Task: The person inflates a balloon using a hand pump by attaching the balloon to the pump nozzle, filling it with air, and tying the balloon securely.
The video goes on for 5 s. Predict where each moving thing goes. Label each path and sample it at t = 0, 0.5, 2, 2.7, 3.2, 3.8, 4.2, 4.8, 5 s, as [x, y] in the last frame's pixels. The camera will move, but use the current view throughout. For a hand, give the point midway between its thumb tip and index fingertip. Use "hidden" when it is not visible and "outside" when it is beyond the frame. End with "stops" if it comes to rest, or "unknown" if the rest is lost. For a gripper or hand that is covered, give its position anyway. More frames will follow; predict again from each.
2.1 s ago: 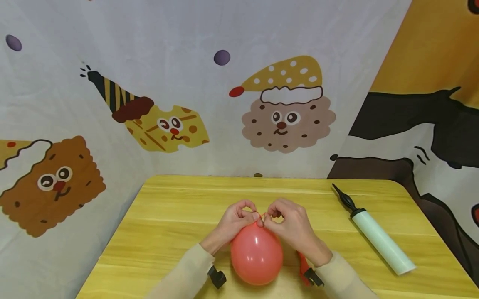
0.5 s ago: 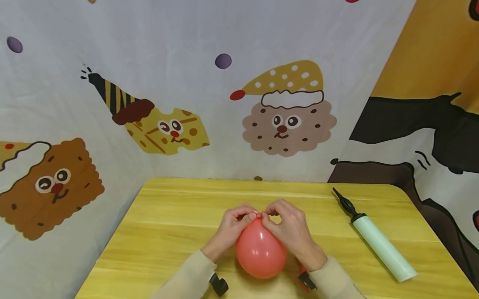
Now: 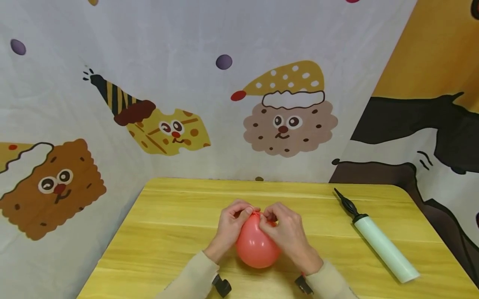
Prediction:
coral-red inflated balloon: [257, 243] [265, 240] [253, 224] [199, 203] [189, 201] [175, 181] [159, 185] stops
left hand: [257, 210] [256, 208] [243, 218] [194, 196] [181, 192] [186, 191] [237, 210] [309, 267] [312, 274]
right hand: [265, 219] [261, 219] [271, 207] [289, 212] [291, 213] [305, 213] [316, 213] [337, 218] [341, 219]

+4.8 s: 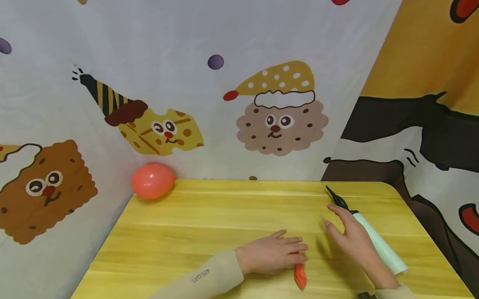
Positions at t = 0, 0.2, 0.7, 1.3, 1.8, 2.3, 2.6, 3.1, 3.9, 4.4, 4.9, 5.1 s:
small orange-red balloon: [300, 275] [300, 275] [304, 273] [257, 223] [231, 217] [230, 211] [230, 210] [231, 208] [231, 205] [237, 205] stops
mint-green hand pump with black nozzle: [371, 233] [371, 233] [371, 233] [371, 233] [357, 224] [361, 227] [361, 227] [349, 227] [297, 249] [294, 249] [288, 244] [286, 243]
left hand: [302, 264] [305, 270] [297, 265] [263, 219] [234, 211] [231, 205] [231, 204] [232, 202] [232, 199] [238, 199] [247, 202] [251, 204]
right hand: [329, 214] [332, 216] [334, 215] [337, 213] [350, 214] [364, 228] [367, 236] [351, 229] [298, 255] [294, 255] [288, 251] [287, 249]

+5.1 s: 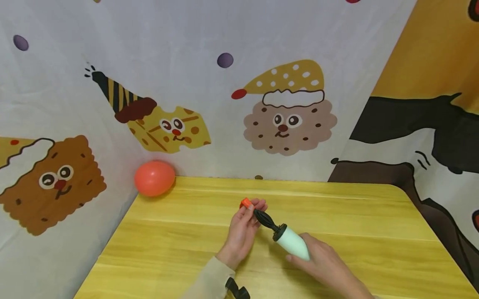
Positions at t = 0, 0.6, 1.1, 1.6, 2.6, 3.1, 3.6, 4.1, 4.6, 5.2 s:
small orange-red balloon: [246, 203] [246, 196] [250, 194] [249, 194] [246, 191] [246, 191] [246, 192] [244, 191] [243, 193] [250, 186]
left hand: [257, 203] [261, 202] [254, 205] [253, 202] [252, 204] [253, 202] [250, 196] [257, 198] [253, 195] [252, 197]
right hand: [292, 250] [289, 248] [291, 245] [290, 244] [288, 245] [287, 243] stops

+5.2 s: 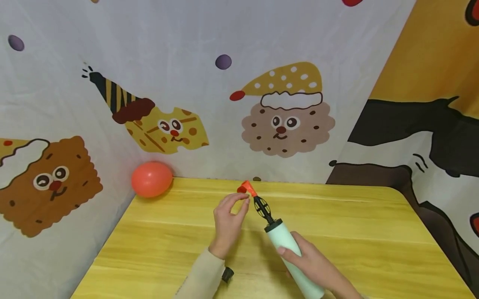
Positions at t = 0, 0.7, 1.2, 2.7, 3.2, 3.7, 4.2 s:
small orange-red balloon: [248, 188] [246, 192] [244, 191] [234, 195] [221, 198] [199, 180] [211, 183]
mint-green hand pump with black nozzle: [285, 244] [283, 244] [282, 243] [274, 245] [265, 244] [264, 250] [262, 248]
left hand: [250, 199] [250, 202] [247, 203] [245, 198] [237, 199] [214, 189] [228, 198]
right hand: [282, 245] [280, 246] [279, 245] [271, 247] [264, 247] [267, 258] [264, 256]

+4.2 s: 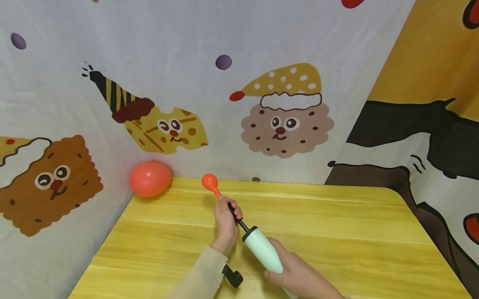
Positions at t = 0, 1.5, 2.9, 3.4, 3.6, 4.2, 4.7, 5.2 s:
small orange-red balloon: [210, 183] [214, 177] [217, 180] [201, 175] [195, 176] [201, 176] [213, 181] [190, 183]
mint-green hand pump with black nozzle: [261, 248] [255, 238] [259, 241] [261, 248] [266, 254] [262, 249] [256, 239] [269, 261]
left hand: [227, 198] [232, 195] [234, 199] [218, 191] [211, 190] [217, 192] [229, 196] [211, 195]
right hand: [263, 256] [257, 245] [259, 248] [264, 260] [272, 272] [266, 262] [260, 252] [275, 276]

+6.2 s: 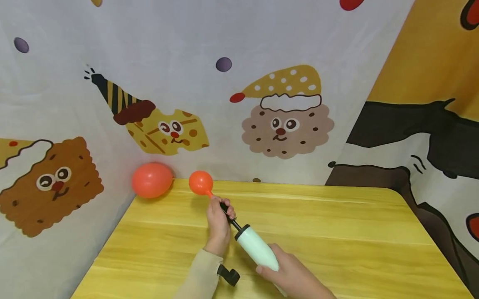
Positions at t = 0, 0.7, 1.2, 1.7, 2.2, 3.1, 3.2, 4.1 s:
mint-green hand pump with black nozzle: [255, 247] [260, 256] [251, 244] [264, 259] [258, 249] [265, 257] [266, 259] [254, 244]
left hand: [220, 199] [215, 201] [224, 203] [211, 197] [228, 205] [213, 196] [215, 199] [228, 204]
right hand: [260, 261] [265, 271] [257, 258] [270, 274] [262, 261] [271, 272] [271, 274] [258, 256]

